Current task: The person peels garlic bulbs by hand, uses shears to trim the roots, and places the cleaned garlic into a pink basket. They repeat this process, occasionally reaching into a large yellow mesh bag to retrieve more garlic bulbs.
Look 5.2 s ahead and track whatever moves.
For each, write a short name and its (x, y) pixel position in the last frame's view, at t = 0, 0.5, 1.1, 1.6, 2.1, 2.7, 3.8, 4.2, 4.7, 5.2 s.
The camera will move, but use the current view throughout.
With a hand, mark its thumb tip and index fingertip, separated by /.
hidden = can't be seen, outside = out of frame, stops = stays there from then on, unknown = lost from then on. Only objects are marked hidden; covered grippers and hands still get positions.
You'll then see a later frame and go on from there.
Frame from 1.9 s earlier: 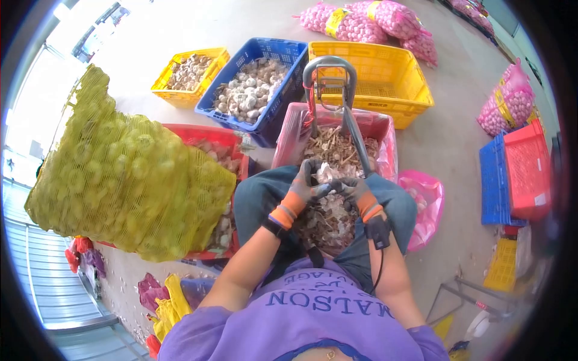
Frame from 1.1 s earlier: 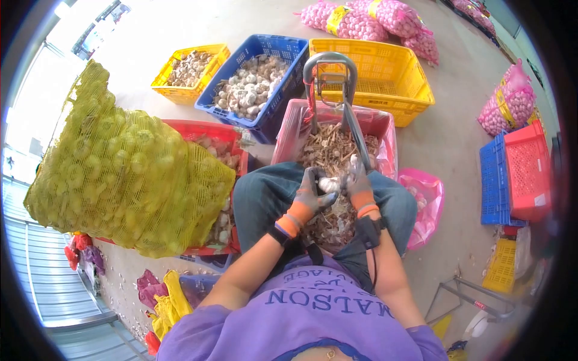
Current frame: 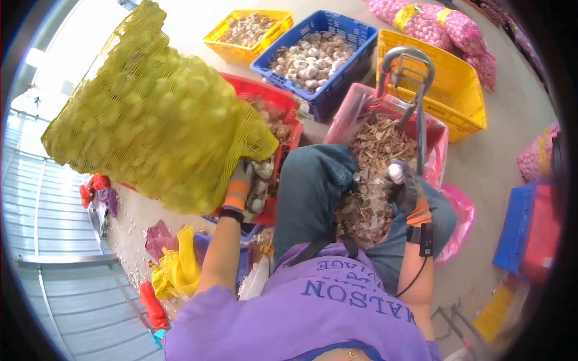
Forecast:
white garlic bulb: (396, 172) (474, 206) hidden hidden hidden hidden hidden hidden hidden hidden
white garlic bulb: hidden hidden (366, 147) (392, 124) (397, 108) (399, 107) (396, 107) (399, 108) (400, 108) (386, 114)
metal lever shears: (421, 138) (421, 138) (421, 138) (425, 125) (430, 120) (431, 123) (419, 131) stops
left hand: (251, 165)/(240, 156) (274, 168)/(265, 157) (365, 160)/(367, 133) (395, 134)/(391, 117) (402, 113)/(397, 102) (396, 107)/(397, 105) (400, 118)/(397, 99) (403, 114)/(398, 103) (403, 113)/(400, 103) (384, 99)/(387, 104)
right hand: (408, 165)/(395, 162) (487, 212)/(474, 197) (480, 203)/(478, 196) (428, 155)/(429, 142) (436, 151)/(437, 137) (436, 152)/(436, 137) (421, 155)/(423, 151) (429, 162)/(427, 160) (419, 160)/(418, 155) (425, 168)/(429, 162)

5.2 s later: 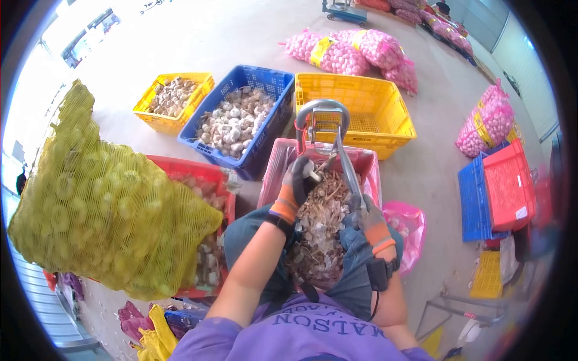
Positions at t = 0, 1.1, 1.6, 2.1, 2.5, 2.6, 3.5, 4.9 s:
white garlic bulb: (309, 170) (318, 198) (324, 219) (410, 214) (407, 246) (406, 244) hidden hidden
white garlic bulb: hidden hidden hidden hidden hidden hidden (332, 207) (318, 161)
left hand: (304, 157)/(309, 159) (304, 185)/(322, 192) (313, 210)/(328, 217) (214, 219)/(212, 214) (213, 261)/(210, 245) (212, 264)/(209, 245) (329, 221)/(325, 196) (319, 163)/(322, 159)
right hand: (358, 206)/(362, 198) (341, 209)/(344, 194) (340, 214)/(331, 210) (409, 215)/(402, 207) (403, 246)/(408, 243) (409, 245)/(416, 242) (340, 216)/(329, 219) (362, 188)/(357, 172)

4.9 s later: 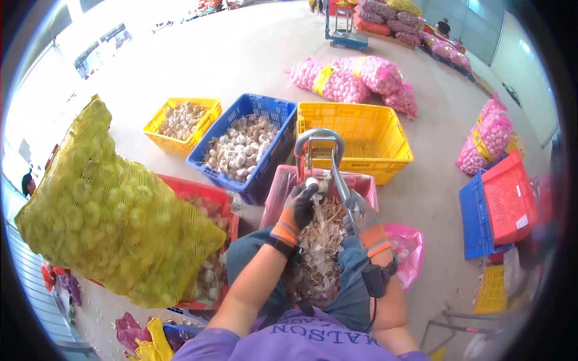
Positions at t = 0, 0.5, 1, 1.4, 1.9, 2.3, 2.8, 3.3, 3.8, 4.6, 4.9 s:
white garlic bulb: (313, 185) (313, 184) (312, 192) (323, 209) (290, 205) (304, 203) (314, 191) (318, 229) (315, 237) stops
metal lever shears: (341, 187) (339, 188) (339, 190) (341, 198) (337, 191) (340, 182) (337, 187) (343, 204) stops
left hand: (314, 187)/(317, 183) (312, 186)/(316, 183) (317, 199)/(312, 183) (325, 221)/(320, 197) (284, 192)/(290, 197) (299, 197)/(303, 199) (307, 182)/(315, 187) (310, 216)/(327, 224) (303, 229)/(315, 226) (308, 240)/(314, 233) (302, 237)/(315, 237)
right hand: (354, 208)/(349, 194) (351, 208)/(351, 193) (348, 210)/(351, 199) (329, 228)/(326, 220) (332, 214)/(341, 198) (345, 204)/(350, 187) (338, 201)/(343, 186) (322, 233)/(324, 223) (330, 239)/(331, 235) (330, 239)/(331, 235) (318, 262)/(321, 259)

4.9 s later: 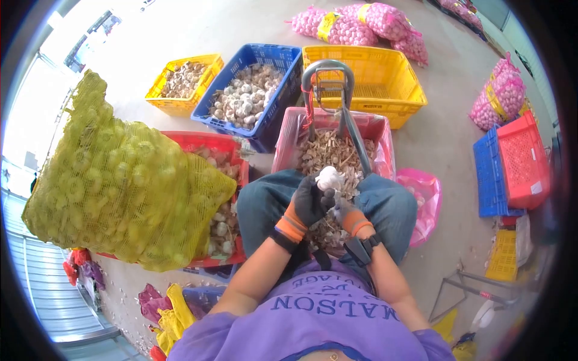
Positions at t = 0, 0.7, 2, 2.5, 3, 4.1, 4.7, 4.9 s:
white garlic bulb: (329, 179) (327, 178) (328, 186) (318, 188) (329, 196) (318, 190) (402, 180) (449, 193)
left hand: (316, 174)/(329, 174) (317, 172)/(329, 171) (319, 185)/(321, 181) (312, 181)/(321, 184) (334, 208)/(325, 184) (308, 190)/(324, 184) (246, 195)/(243, 181) (227, 226)/(215, 211)
right hand: (334, 207)/(336, 203) (355, 178)/(356, 175) (333, 195)/(337, 180) (340, 199)/(337, 196) (337, 191)/(331, 193) (333, 194)/(335, 185) (405, 177)/(392, 179) (456, 191)/(449, 189)

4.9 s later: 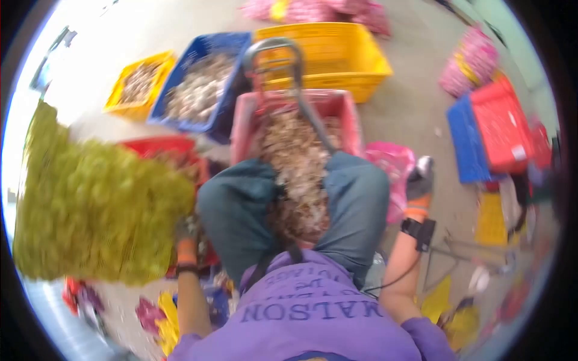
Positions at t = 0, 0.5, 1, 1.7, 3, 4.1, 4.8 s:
white garlic bulb: hidden (183, 213) (286, 169) (291, 166) (279, 104) (277, 106) (274, 101)
metal lever shears: (315, 125) (315, 125) (315, 125) (315, 125) (308, 101) stops
left hand: (196, 228)/(182, 214) (170, 216)/(174, 203) (292, 182)/(280, 153) (301, 173)/(289, 153) (286, 107)/(276, 97) (268, 108)/(271, 99) (272, 103)/(274, 96)
right hand: (432, 162)/(424, 161) (420, 175)/(420, 172) (295, 170)/(293, 151) (305, 153)/(309, 143) (321, 126)/(319, 104) (329, 135)/(325, 117) (325, 129)/(322, 114)

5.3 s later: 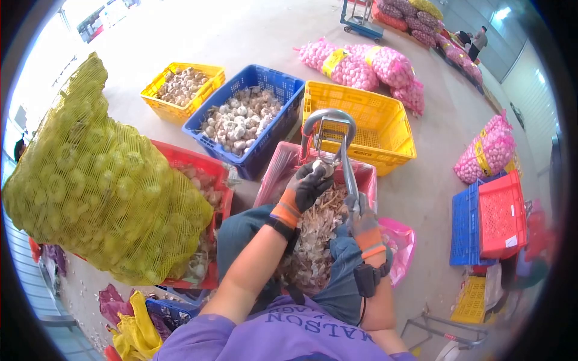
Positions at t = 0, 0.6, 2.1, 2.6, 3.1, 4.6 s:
white garlic bulb: (322, 168) (325, 171) (315, 238) (312, 243) (317, 242) (312, 247)
metal lever shears: (350, 176) (344, 180) (347, 195) stops
left hand: (317, 168)/(323, 164) (317, 167)/(323, 169) (314, 251)/(314, 231) (316, 261)/(311, 235) (312, 257)/(310, 231) (313, 257)/(310, 234)
right hand: (354, 205)/(356, 195) (346, 195)/(351, 188) (321, 238)/(316, 235) (323, 246)/(327, 239) (323, 243)/(317, 234) (319, 241)/(310, 243)

